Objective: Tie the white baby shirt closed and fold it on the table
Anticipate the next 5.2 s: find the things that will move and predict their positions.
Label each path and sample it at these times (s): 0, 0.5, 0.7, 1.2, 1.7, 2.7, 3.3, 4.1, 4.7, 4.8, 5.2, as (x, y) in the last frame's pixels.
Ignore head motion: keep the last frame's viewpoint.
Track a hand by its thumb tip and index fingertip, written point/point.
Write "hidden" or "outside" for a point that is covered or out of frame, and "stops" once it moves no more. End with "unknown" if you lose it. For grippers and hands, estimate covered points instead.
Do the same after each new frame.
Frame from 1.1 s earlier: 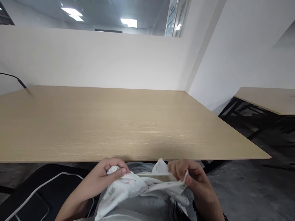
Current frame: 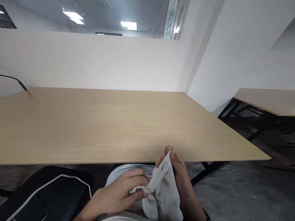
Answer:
white patterned baby shirt: (161, 192) (154, 200) (153, 200) (157, 193) (146, 200) (149, 197) (165, 184) (137, 172) (139, 140) stops
left hand: (148, 195)/(151, 196) (147, 189)/(148, 189) (149, 192)/(151, 190) (143, 184)/(148, 179) (145, 198)/(145, 205) (132, 170)/(144, 159) (142, 198)/(156, 183) (105, 170)/(94, 174) (120, 110)/(116, 105) (125, 115)/(121, 113) (135, 132)/(129, 130)
right hand: (171, 152)/(167, 155) (192, 194)/(185, 197) (197, 211)/(189, 211) (186, 162)/(183, 175) (176, 204)/(162, 213) (168, 183)/(168, 185) (179, 138)/(176, 140) (181, 162)/(182, 165) (163, 108)/(165, 108) (158, 111)/(160, 111) (150, 138)/(155, 133)

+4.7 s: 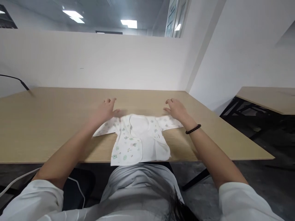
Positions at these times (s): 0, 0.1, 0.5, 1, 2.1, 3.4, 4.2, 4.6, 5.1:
left hand: (121, 110)/(117, 104) (125, 115)/(121, 113) (136, 131)/(130, 130) (142, 123)/(139, 125) stops
right hand: (164, 108)/(166, 107) (159, 110)/(161, 110) (151, 138)/(156, 133) (147, 136)/(151, 133) (147, 134)/(150, 130) (144, 130)/(150, 129) (143, 132)/(153, 131) (144, 132)/(153, 131) (148, 133)/(152, 133)

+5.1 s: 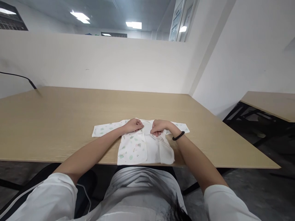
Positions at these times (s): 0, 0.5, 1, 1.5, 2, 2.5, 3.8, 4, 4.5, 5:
white patterned baby shirt: (145, 143) (145, 141) (145, 142) (144, 141) (144, 140) (143, 137) (142, 134) stops
right hand: (151, 136)/(156, 136) (150, 125)/(151, 126) (145, 127)/(146, 128) (144, 128)/(145, 127) (145, 125)/(146, 127) (145, 125)/(144, 125) (146, 129)/(145, 130) (145, 129)/(145, 130) (142, 130)/(145, 130) (142, 128)/(143, 129)

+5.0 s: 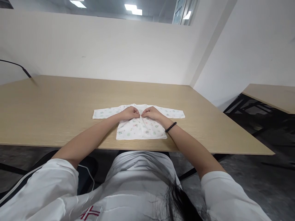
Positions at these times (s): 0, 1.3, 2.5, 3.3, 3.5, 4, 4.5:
left hand: (139, 117)/(138, 118) (143, 127)/(141, 126) (142, 126)/(139, 126) (142, 126)/(139, 125) (142, 124)/(138, 125) (139, 125)/(138, 125) (131, 110)/(129, 108)
right hand: (142, 116)/(142, 117) (145, 125)/(145, 124) (146, 125)/(144, 125) (145, 126)/(145, 126) (144, 126)/(145, 125) (145, 125)/(145, 125) (158, 111)/(160, 109)

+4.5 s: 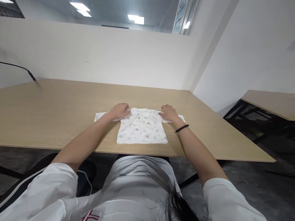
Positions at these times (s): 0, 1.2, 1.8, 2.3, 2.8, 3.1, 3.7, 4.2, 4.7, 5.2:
white patterned baby shirt: (142, 126) (147, 127) (146, 126) (145, 125) (144, 126) (146, 122) (146, 124) (147, 127) (147, 143) (148, 137)
right hand: (158, 115)/(160, 113) (193, 136)/(191, 133) (196, 132)/(198, 127) (159, 128)/(159, 118) (153, 136)/(152, 132) (157, 133)/(158, 131) (154, 131)/(152, 132) (162, 150)/(161, 136) (174, 154)/(165, 149) (173, 143)/(169, 143)

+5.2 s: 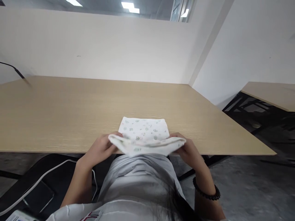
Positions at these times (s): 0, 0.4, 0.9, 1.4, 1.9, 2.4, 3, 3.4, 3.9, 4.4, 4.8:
white patterned baby shirt: (145, 137) (144, 129) (143, 129) (145, 129) (143, 128) (143, 128) (143, 128) (143, 130) (143, 151) (140, 204) (141, 207)
left hand: (120, 141)/(123, 140) (125, 128)/(121, 119) (123, 130)/(124, 130) (132, 133)/(131, 124) (150, 153)/(147, 128) (136, 155)/(131, 129) (128, 160)/(125, 128) (129, 160)/(133, 135) (118, 165)/(124, 163) (115, 203)/(136, 192) (135, 203)/(143, 200)
right hand: (172, 141)/(168, 141) (167, 129)/(168, 123) (166, 131)/(164, 125) (163, 128)/(163, 119) (153, 131)/(157, 118) (162, 137)/(162, 128) (164, 143)/(164, 128) (157, 157)/(157, 134) (172, 159)/(166, 156) (172, 206)/(153, 200) (146, 197)/(145, 198)

